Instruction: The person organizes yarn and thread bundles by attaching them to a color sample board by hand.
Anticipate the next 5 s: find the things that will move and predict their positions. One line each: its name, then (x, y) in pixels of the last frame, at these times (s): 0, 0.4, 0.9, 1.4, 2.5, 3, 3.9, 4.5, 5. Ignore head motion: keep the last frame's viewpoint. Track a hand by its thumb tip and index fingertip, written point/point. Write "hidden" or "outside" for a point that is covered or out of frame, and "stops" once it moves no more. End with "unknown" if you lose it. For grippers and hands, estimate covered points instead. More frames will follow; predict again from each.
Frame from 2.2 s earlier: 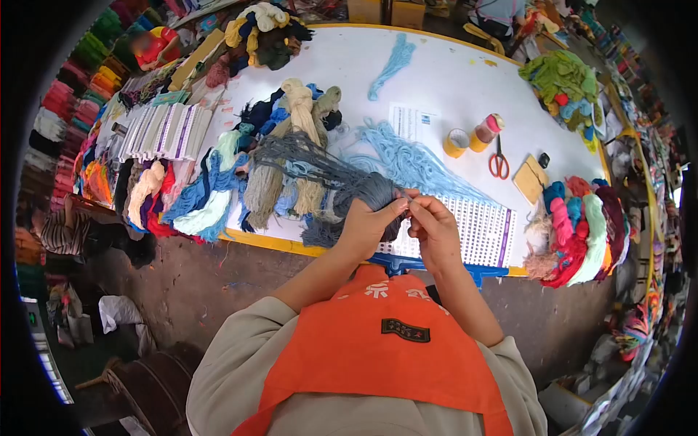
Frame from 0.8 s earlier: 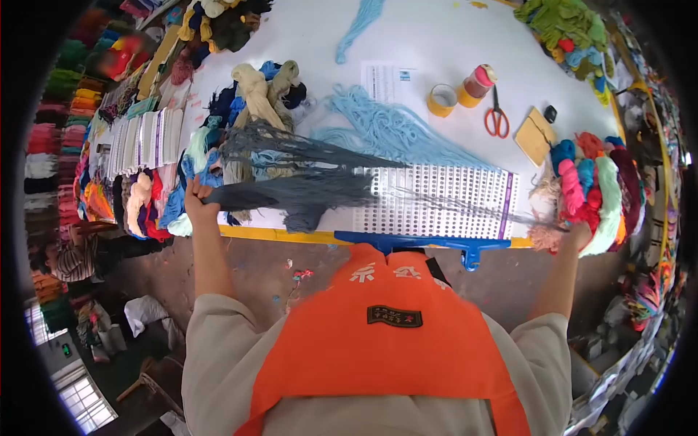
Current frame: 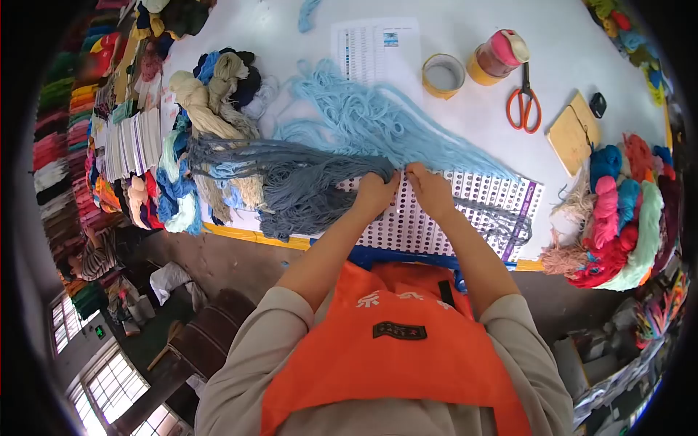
gray-blue yarn bundle: (333, 183) (343, 176) (346, 169) (335, 173) (216, 298) (206, 326) (219, 303) (262, 230) (338, 177)
left hand: (400, 174)/(396, 188) (400, 177)/(393, 183) (390, 172)/(391, 175) (365, 174)/(367, 184) (229, 309)/(250, 294) (199, 330)/(232, 326) (235, 312)/(256, 311) (227, 209)/(238, 194) (408, 177)/(403, 189)
right hand: (411, 175)/(411, 170) (414, 173)/(415, 159) (414, 174)/(415, 162) (411, 172)/(414, 165) (266, 310)/(266, 305) (262, 340)/(261, 335) (295, 352)/(299, 350) (588, 223)/(590, 213) (422, 176)/(424, 172)

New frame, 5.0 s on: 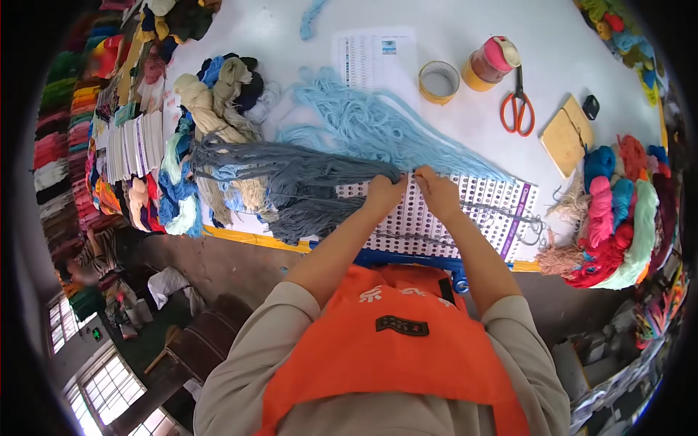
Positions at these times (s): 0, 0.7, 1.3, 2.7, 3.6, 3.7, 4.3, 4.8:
gray-blue yarn bundle: (338, 180) (350, 167) (356, 173) (351, 176) (283, 241) (277, 257) (235, 334) (232, 343)
left hand: (406, 179)/(401, 191) (398, 172)/(399, 173) (412, 182)/(417, 173) (400, 187)/(400, 188) (293, 238)/(324, 220) (290, 267)/(324, 238) (257, 349)/(276, 340) (259, 362)/(272, 357)
right hand: (419, 178)/(421, 175) (421, 178)/(422, 166) (420, 179)/(421, 164) (420, 181)/(421, 167) (348, 245)/(349, 230) (326, 270)/(325, 258) (282, 353)/(281, 348) (285, 365)/(282, 355)

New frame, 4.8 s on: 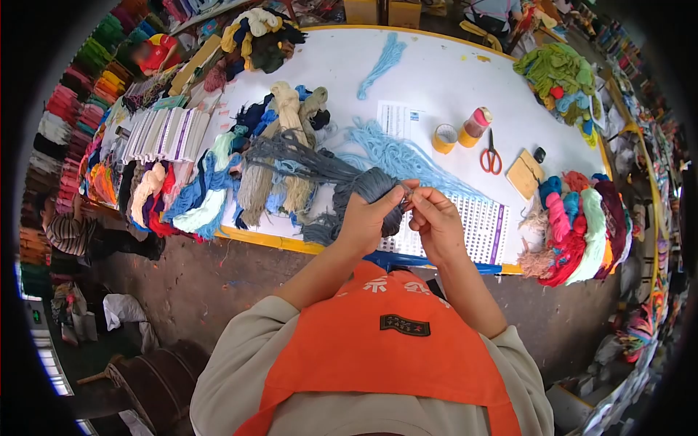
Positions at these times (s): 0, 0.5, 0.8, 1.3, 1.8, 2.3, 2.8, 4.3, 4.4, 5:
gray-blue yarn bundle: (370, 187) (371, 188) (373, 192) (374, 193) (316, 204) (387, 190) (396, 186) (364, 178) (374, 173) (400, 180)
left hand: (400, 190)/(409, 190) (396, 185)/(411, 184) (392, 185)/(416, 186) (404, 195)/(411, 187) (247, 175)/(251, 175) (430, 190)/(430, 194) (436, 194)/(433, 200) (338, 136)/(343, 143) (366, 146)/(370, 156) (423, 180)/(435, 178)
right hand: (419, 195)/(412, 194) (423, 193)/(416, 193) (413, 197)/(412, 194) (413, 204)/(408, 206) (562, 237)/(564, 238) (449, 192)/(449, 192) (445, 192)/(446, 189) (444, 189)/(443, 189) (442, 191)/(443, 186) (435, 196)/(433, 193)

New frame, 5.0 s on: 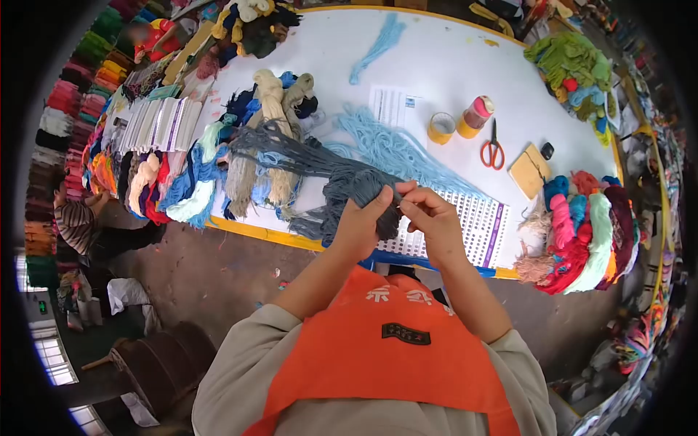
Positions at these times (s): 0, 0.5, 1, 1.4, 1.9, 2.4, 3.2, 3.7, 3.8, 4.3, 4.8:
gray-blue yarn bundle: (363, 189) (350, 221) (357, 224) (353, 222) (349, 222) (353, 220) (326, 218) (329, 181) (360, 182) (385, 181) (394, 175)
left hand: (389, 189)/(406, 186) (382, 223)/(399, 220) (388, 227)/(404, 226) (388, 226)/(401, 223) (374, 219)/(393, 217) (389, 228)/(402, 218) (298, 169)/(291, 176) (349, 167)/(355, 166) (401, 177)/(404, 181) (435, 188)/(431, 198) (427, 182)/(427, 188)
right hand: (404, 207)/(402, 203) (418, 227)/(412, 223) (413, 238)/(408, 237) (404, 233)/(399, 232) (395, 235)/(392, 231) (410, 231)/(407, 227) (521, 232)/(517, 236) (534, 218)/(532, 216) (488, 199)/(487, 199) (443, 190)/(443, 188) (445, 189)/(444, 183)

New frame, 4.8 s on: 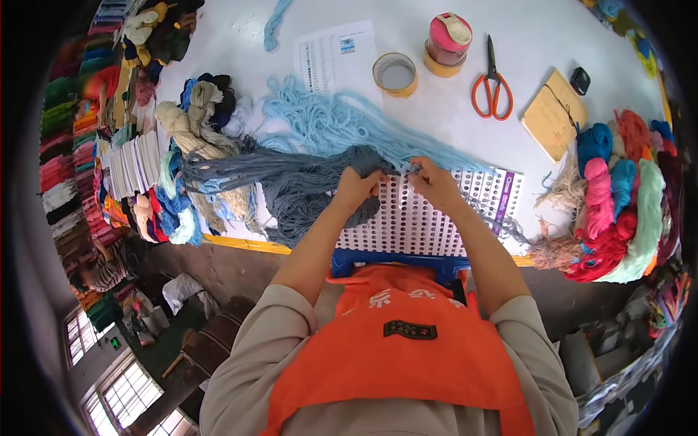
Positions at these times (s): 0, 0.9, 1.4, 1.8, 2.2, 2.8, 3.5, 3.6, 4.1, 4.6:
gray-blue yarn bundle: (333, 177) (317, 201) (262, 212) (245, 302) (214, 333) (212, 354) (227, 325) (232, 285) (223, 231) (330, 184)
left hand: (383, 172)/(386, 179) (317, 171)/(315, 179) (275, 201)/(290, 191) (255, 315)/(287, 288) (238, 350)/(245, 344) (212, 365)/(238, 358) (189, 297)/(201, 300) (174, 258)/(179, 257) (240, 210)/(250, 197) (405, 171)/(402, 188)
right hand: (412, 177)/(414, 163) (410, 170)/(413, 166) (402, 185)/(411, 166) (287, 313)/(287, 300) (260, 352)/(259, 343) (252, 372)/(249, 364) (389, 337)/(384, 334) (525, 299)/(514, 302) (570, 210)/(570, 205) (420, 176)/(422, 172)

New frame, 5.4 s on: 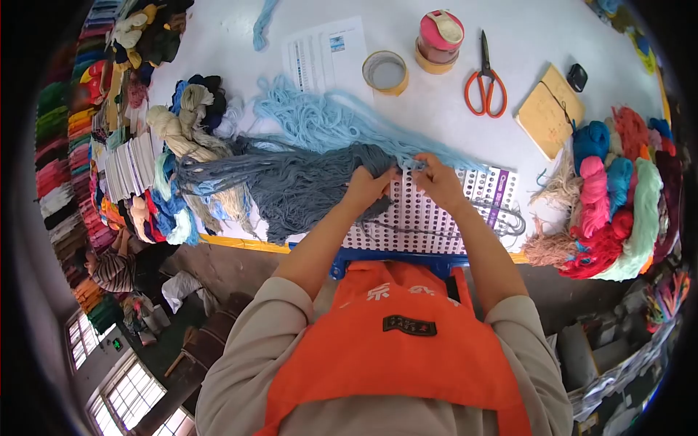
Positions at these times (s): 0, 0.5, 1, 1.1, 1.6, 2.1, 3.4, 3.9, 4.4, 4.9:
gray-blue yarn bundle: (333, 177) (339, 178) (339, 180) (335, 177) (244, 197) (227, 270) (216, 291) (201, 356) (209, 353) (217, 363)
left hand: (394, 172)/(395, 179) (401, 180)/(409, 175) (404, 185)/(401, 183) (385, 180)/(382, 179) (190, 180)/(200, 173) (249, 266)/(259, 272) (240, 301)/(250, 302) (204, 375)/(226, 367) (228, 371)/(236, 368) (236, 381)/(244, 380)
right hand: (417, 175)/(418, 162) (418, 177)/(418, 160) (416, 178)/(416, 163) (415, 173)/(418, 164) (413, 170)/(417, 162) outside unknown

